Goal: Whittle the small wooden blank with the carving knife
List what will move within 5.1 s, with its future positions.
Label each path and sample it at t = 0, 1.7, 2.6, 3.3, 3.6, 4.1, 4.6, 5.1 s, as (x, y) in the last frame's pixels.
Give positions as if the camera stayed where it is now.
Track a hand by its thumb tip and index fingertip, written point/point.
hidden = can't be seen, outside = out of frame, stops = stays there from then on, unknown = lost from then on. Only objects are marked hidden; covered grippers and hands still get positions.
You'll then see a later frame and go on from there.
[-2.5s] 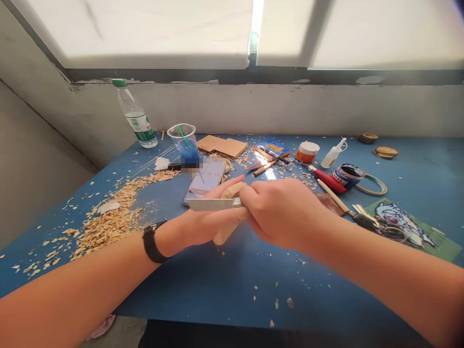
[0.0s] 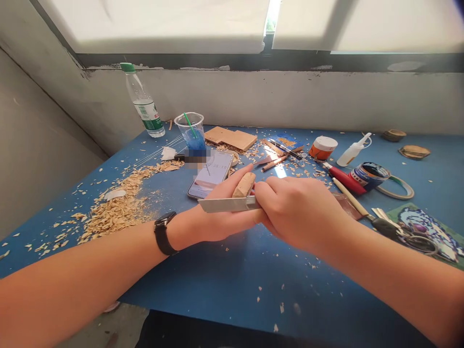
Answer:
small wooden blank: (242, 191) hidden (237, 214) (236, 220) (237, 218) (240, 218) (237, 214) (242, 218)
carving knife with long silver blade: (248, 202) (253, 201) (253, 205) (257, 202) (253, 206) (254, 210) (259, 197) (257, 208)
right hand: (270, 204)/(268, 205) (261, 207)/(271, 208) (267, 209)/(270, 213) (252, 212)/(279, 216) (267, 217)/(275, 222) (276, 217)/(273, 220) (263, 208)/(278, 212) (280, 214)/(273, 215)

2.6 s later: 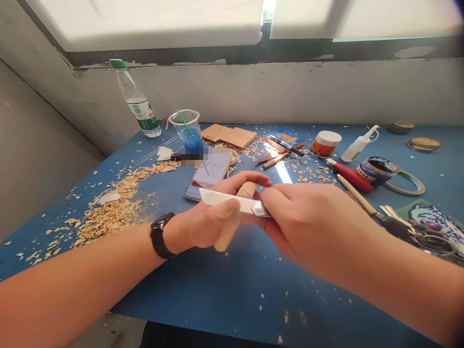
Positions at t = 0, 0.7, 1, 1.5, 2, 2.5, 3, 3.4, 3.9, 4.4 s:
small wooden blank: (234, 218) (234, 225) (235, 223) (238, 223) (235, 219) (240, 222) (237, 219) (245, 223) (245, 221) (246, 233)
carving knife with long silver blade: (253, 207) (257, 203) (253, 208) (254, 212) (259, 198) (257, 210) (263, 197) (264, 208) (264, 205) (267, 209)
left hand: (246, 201)/(270, 182) (234, 181)/(259, 193) (230, 192)/(253, 189) (246, 204)/(254, 193) (232, 179)/(247, 190) (247, 202)/(254, 193) (235, 176)/(248, 189) (255, 199)/(256, 193) (246, 192)/(257, 190) (256, 197)/(260, 202)
right hand: (268, 211)/(271, 215) (252, 214)/(280, 218) (268, 219)/(276, 225) (278, 219)/(274, 222) (263, 210)/(280, 213) (282, 216)/(274, 217) (262, 210)/(286, 214) (296, 221)/(292, 223) (279, 217)/(290, 222) (276, 226)/(292, 222)

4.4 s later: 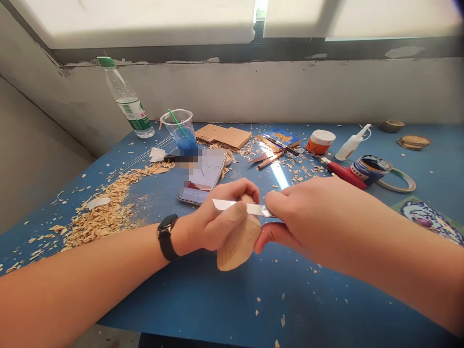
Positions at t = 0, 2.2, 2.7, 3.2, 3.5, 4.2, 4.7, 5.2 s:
small wooden blank: (240, 237) (239, 221) (239, 224) (238, 221) (236, 222) (233, 224) (232, 226) (232, 240)
carving knife with long silver blade: (262, 211) (268, 192) (257, 212) (256, 210) (255, 210) (260, 199) (249, 214) (253, 214)
left hand: (249, 200)/(255, 203) (242, 177)/(242, 190) (246, 204)/(247, 193) (245, 181)/(241, 189) (239, 198)/(241, 193) (240, 186)/(240, 194) (253, 210)/(252, 194) (250, 208)/(244, 211)
right hand: (272, 227)/(287, 223) (264, 208)/(294, 214) (269, 222)/(284, 228) unknown

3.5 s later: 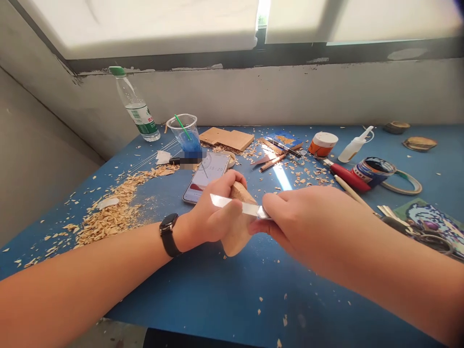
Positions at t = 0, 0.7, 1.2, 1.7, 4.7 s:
small wooden blank: (240, 222) (237, 224) (235, 226) (236, 239) (238, 225)
carving knife with long silver blade: (258, 211) (263, 200) (252, 215) (256, 215) (254, 211)
left hand: (242, 199)/(244, 194) (243, 188)/(243, 195) (255, 210)/(255, 195) (253, 209)/(247, 211) (244, 203)/(248, 195)
right hand: (273, 225)/(283, 225) (251, 222)/(287, 216) (263, 222)/(275, 228) (246, 239)/(281, 224) (273, 219)/(284, 227)

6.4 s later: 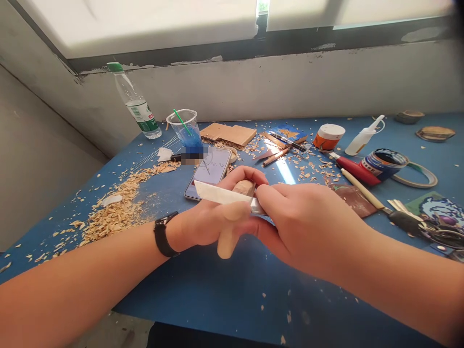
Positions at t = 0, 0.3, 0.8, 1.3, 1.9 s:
small wooden blank: (233, 222) (231, 216) (240, 205) (241, 218) (234, 222)
carving knife with long silver blade: (252, 204) (249, 204) (248, 219) (253, 212) (249, 211)
left hand: (254, 214)/(264, 186) (266, 229)/(265, 175) (265, 240)/(274, 220) (275, 229)/(260, 188) (274, 230)/(258, 185)
right hand: (247, 216)/(267, 218) (265, 210)/(264, 217) (276, 209)/(270, 218) (290, 220)/(283, 227) (279, 222)/(276, 228)

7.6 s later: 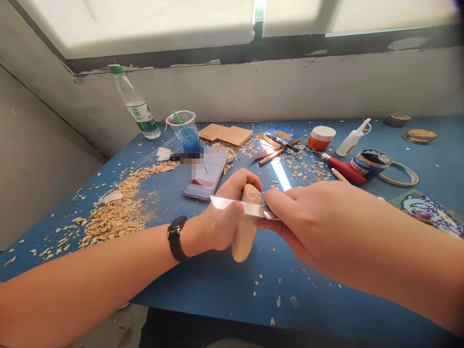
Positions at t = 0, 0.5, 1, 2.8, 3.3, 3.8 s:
small wooden blank: (246, 224) (244, 227) hidden (245, 236) (242, 233) hidden
carving knife with long silver blade: (260, 211) (262, 210) (254, 210) (258, 221) (258, 215) (259, 223)
right hand: (279, 220)/(290, 225) (285, 215)/(287, 220) (268, 223)/(278, 227) (282, 230)/(281, 233) (274, 219)/(280, 224) (277, 228)/(283, 235)

